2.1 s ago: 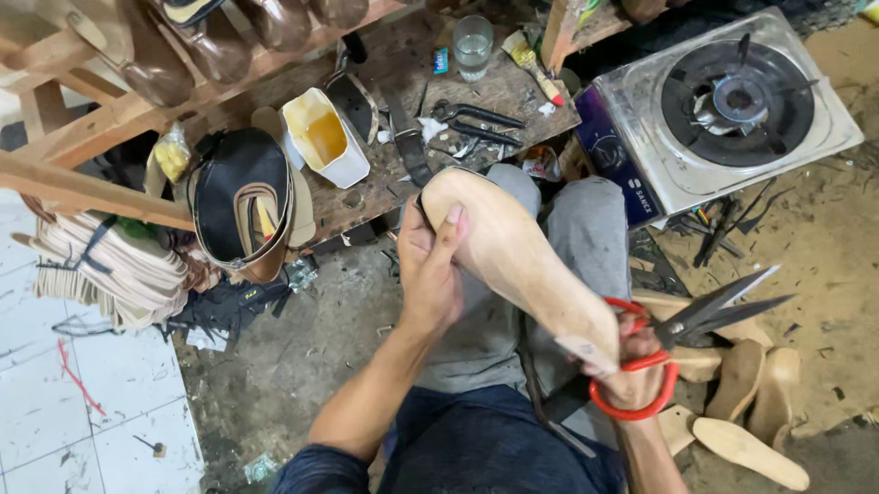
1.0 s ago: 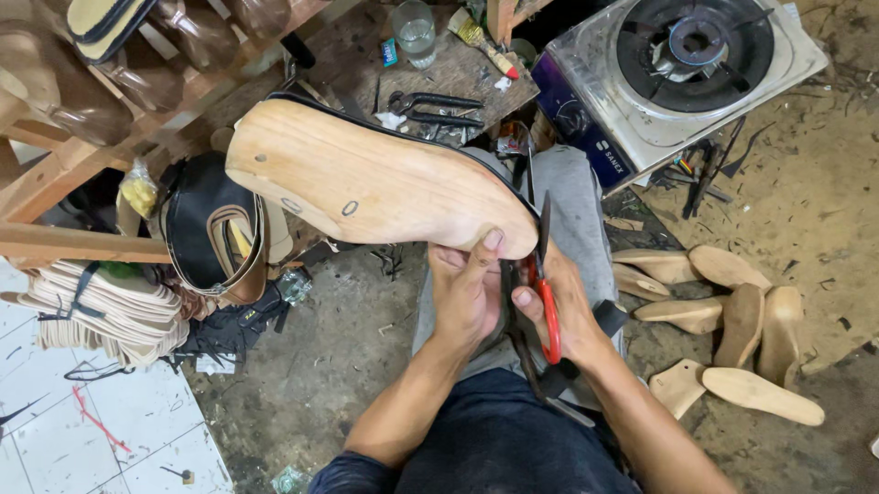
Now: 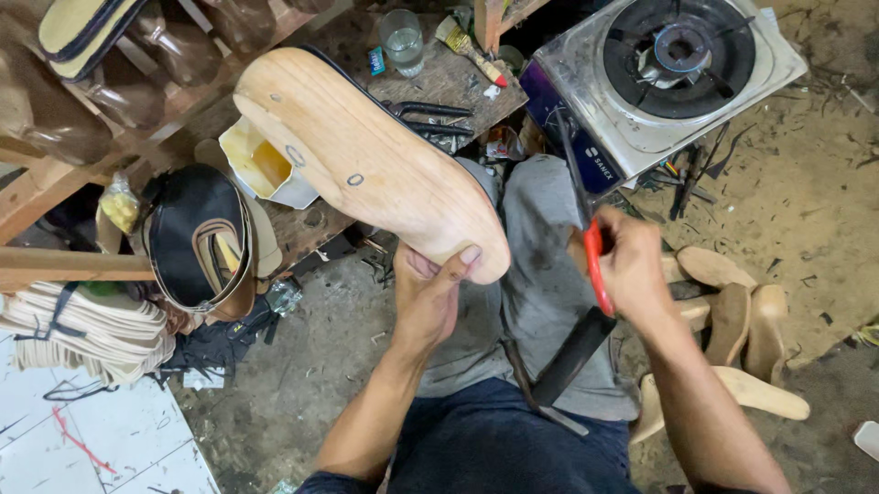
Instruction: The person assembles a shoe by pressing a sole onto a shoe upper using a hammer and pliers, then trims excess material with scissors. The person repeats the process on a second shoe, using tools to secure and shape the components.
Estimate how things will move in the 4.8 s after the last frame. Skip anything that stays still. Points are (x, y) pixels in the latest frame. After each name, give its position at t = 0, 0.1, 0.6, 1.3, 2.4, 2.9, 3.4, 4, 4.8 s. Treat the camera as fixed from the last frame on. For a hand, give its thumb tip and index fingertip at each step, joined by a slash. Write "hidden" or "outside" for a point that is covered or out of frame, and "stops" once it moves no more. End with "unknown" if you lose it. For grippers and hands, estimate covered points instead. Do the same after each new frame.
wooden shoe last with insole: (374, 165) (384, 171) (412, 206) (431, 184) (513, 205) stops
red-handled scissors: (588, 226) (622, 180) (602, 100) (604, 91) stops
bronze leather shoe upper: hidden hidden hidden hidden hidden hidden hidden (288, 308) outside
stack of black-lined shoe uppers: (199, 240) (199, 240) (199, 240) (199, 240) (199, 240) (202, 229) (181, 242) (320, 296) (286, 409)
left hand: (472, 254)/(448, 213) (467, 248)/(445, 212) (468, 252)/(453, 229) (503, 228)/(483, 204) (361, 229)/(344, 211) (243, 243)/(243, 249) (165, 242)/(166, 245) (292, 352)/(309, 351) outside
right hand: (579, 235)/(598, 241) (609, 199)/(632, 196) (606, 122)/(624, 96) (574, 211)/(566, 217) (621, 202)/(644, 184) (575, 249)/(578, 236) (549, 264)/(549, 253) (342, 349)/(348, 279) (340, 358)/(338, 364)

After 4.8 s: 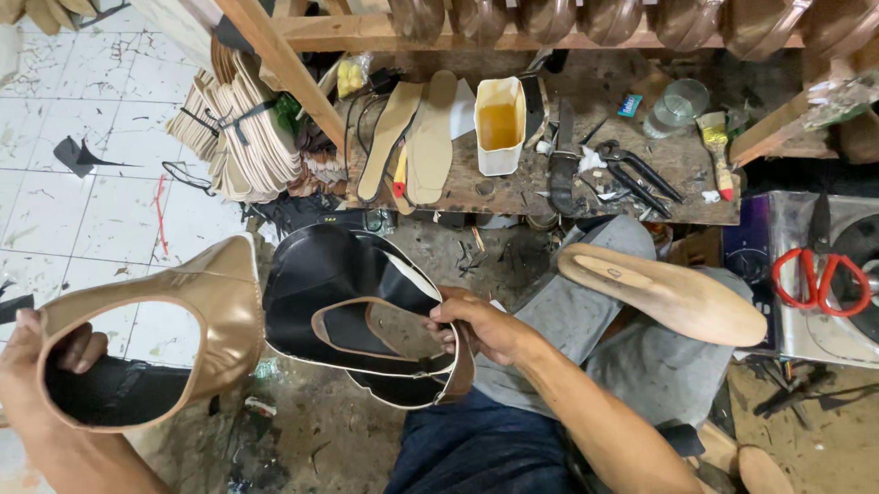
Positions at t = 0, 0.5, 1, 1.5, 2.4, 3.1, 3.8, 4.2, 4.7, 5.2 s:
bronze leather shoe upper: (158, 336) (98, 306) (247, 310) (596, 277) outside outside outside outside outside outside
stack of black-lined shoe uppers: (368, 316) (447, 313) (399, 151) (400, 138) stops
left hand: (19, 323)/(42, 342) (50, 323)/(64, 338) (155, 319)/(178, 317) (455, 303)/(473, 238) outside outside (823, 197)/(842, 190) outside outside (848, 222)/(875, 213)
right hand: (434, 310)/(423, 313) (525, 282)/(501, 284) (441, 168)/(450, 159) (692, 285)/(685, 262) (629, 381)/(636, 374) (596, 468)/(608, 476) (606, 450)/(610, 462) (605, 444)/(611, 459) (607, 441)/(611, 458) (631, 429)/(631, 444)

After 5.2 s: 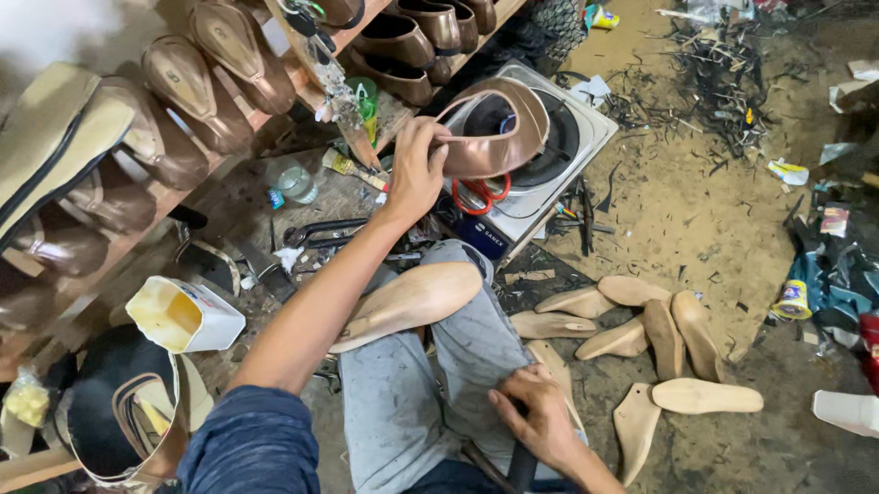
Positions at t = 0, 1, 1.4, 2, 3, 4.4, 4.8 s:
wooden shoe last with insole: (408, 303) (408, 303) (408, 303) (426, 321) (488, 315) (504, 314) (507, 316)
bronze leather shoe upper: (492, 130) (418, 265) (392, 254) (427, 301) (472, 304) stops
left hand: (444, 150)/(444, 135) (318, 339)/(306, 311) (259, 346)/(249, 328) (342, 364)/(335, 345) (388, 364)/(384, 332) (401, 371)/(388, 337) (406, 375)/(395, 339)
right hand: (501, 388)/(513, 397) (520, 216)/(513, 212) (516, 204)/(512, 208) (500, 262)/(511, 266) (560, 266)/(553, 269) (558, 259)/(559, 265) (563, 257)/(565, 261)

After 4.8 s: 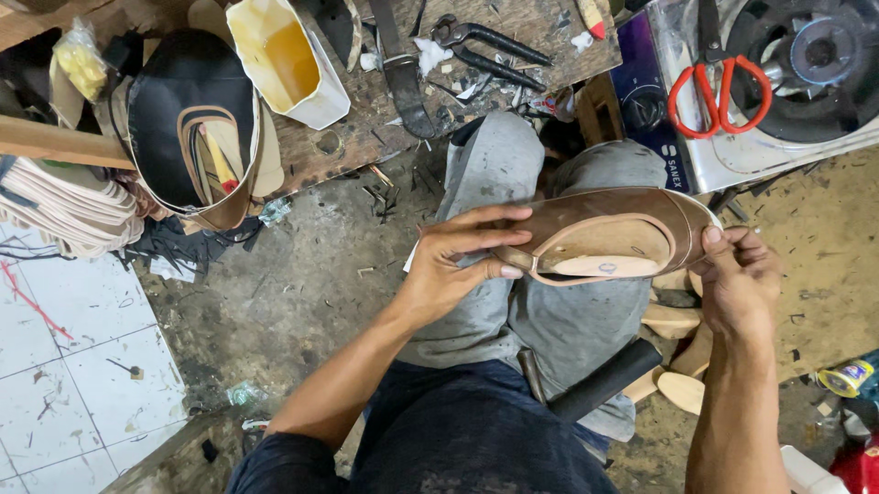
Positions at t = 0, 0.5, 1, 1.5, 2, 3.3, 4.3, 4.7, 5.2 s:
wooden shoe last with insole: (602, 251) (602, 253) (581, 243) (556, 234) (531, 216) (405, 217) (719, 307) (659, 290) (697, 264)
bronze leather shoe upper: (607, 236) (602, 234) (593, 230) (564, 228) (545, 218) (403, 220) (666, 238) (642, 304) (661, 201)
black lasting pliers: (490, 51) (490, 51) (490, 51) (490, 51) (490, 51) (473, 32) (746, 380) (761, 443) (791, 308)
left hand: (512, 277)/(526, 237) (516, 281)/(527, 236) (481, 263)/(495, 224) (448, 244)/(460, 213) (550, 295)/(569, 251) (385, 215)/(350, 168) (665, 251)/(715, 214) (636, 306)/(710, 297) (659, 216)/(742, 172)
right hand: (716, 233)/(713, 237) (714, 229)/(704, 235) (699, 229)/(696, 234) (678, 233)/(672, 239) (670, 250)/(661, 257) (491, 58)/(497, 42) (713, 393)/(683, 350) (687, 426)/(675, 396) (715, 303)/(736, 287)

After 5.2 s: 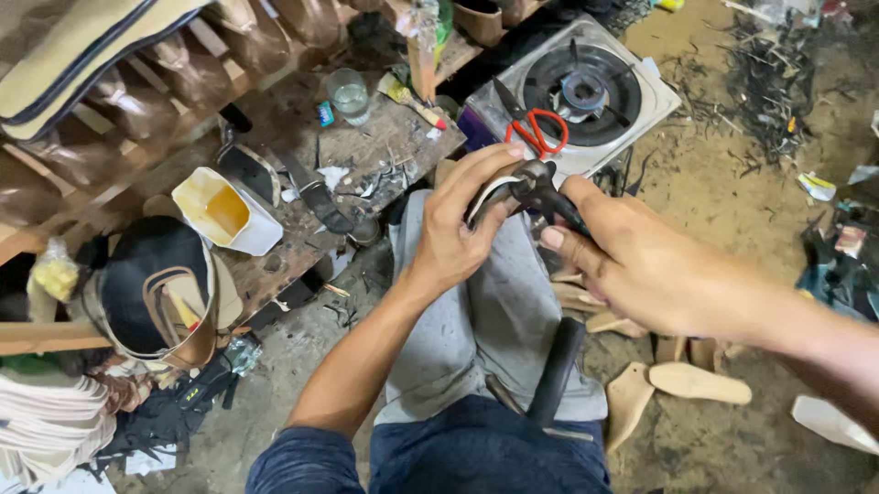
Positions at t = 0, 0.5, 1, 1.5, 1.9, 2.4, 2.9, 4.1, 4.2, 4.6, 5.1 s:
wooden shoe last with insole: (474, 192) (472, 174) (483, 186) (474, 187) (481, 197) (473, 207) (473, 281) (482, 290) (482, 291) (483, 292) (472, 300)
bronze leather shoe upper: (492, 192) (481, 153) (493, 165) (485, 162) (491, 169) (480, 184) (473, 279) (482, 287) (483, 288) (485, 289) (474, 298)
black lasting pliers: (547, 200) (499, 162) (529, 187) (501, 171) (504, 184) (505, 202) (532, 246) (497, 220) (489, 222) (544, 219) (512, 395)
left hand: (502, 204)/(516, 154) (469, 157)/(483, 104) (479, 164)/(497, 117) (472, 161)/(489, 113) (479, 178)/(493, 116) (473, 148)/(487, 111) (468, 211)/(451, 173) (484, 248)/(483, 211) (482, 247)/(481, 210) (483, 249)/(479, 212) (472, 260)/(470, 229)
right hand: (541, 232)/(558, 222) (492, 193)/(508, 178) (508, 212)/(513, 191) (491, 196)/(508, 186) (497, 213)/(519, 202) (518, 242)/(523, 218) (526, 266)/(528, 269) (517, 251)/(524, 240) (505, 256)/(515, 246) (530, 237)/(528, 231) (506, 367)/(500, 360)

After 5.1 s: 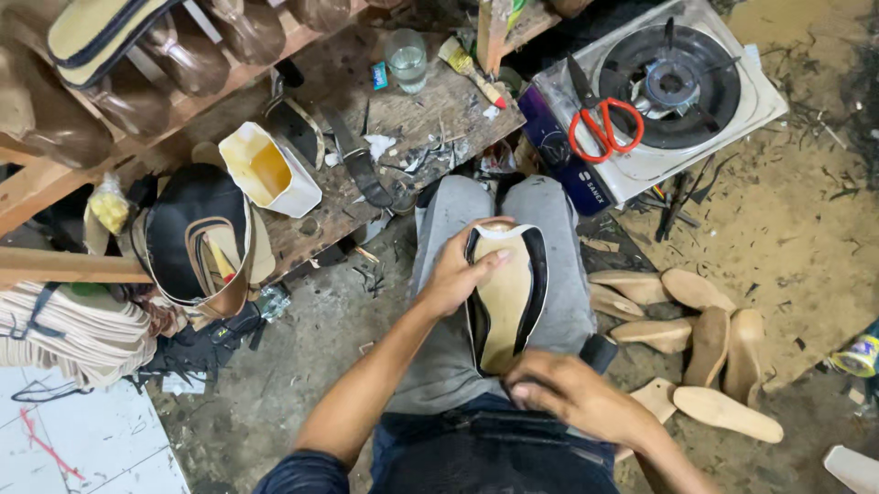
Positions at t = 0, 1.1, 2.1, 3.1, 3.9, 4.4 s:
wooden shoe last with insole: (503, 298) (494, 181) (516, 318) (517, 411) (504, 227) (493, 226)
bronze leather shoe upper: (505, 296) (489, 186) (510, 294) (521, 372) (504, 227) (508, 224)
black lasting pliers: (529, 405) (484, 411) (484, 411) hidden (497, 395) (564, 323)
left hand: (510, 257)/(513, 223) (453, 179)/(467, 159) (492, 310)/(490, 269) (473, 321)/(478, 329) (510, 278)/(499, 263) (545, 228)/(547, 180)
right hand: (526, 374)/(522, 364) (598, 302)/(587, 261) (575, 282)/(564, 249) (576, 330)/(577, 326) (499, 370)/(500, 350) (554, 322)/(541, 320)

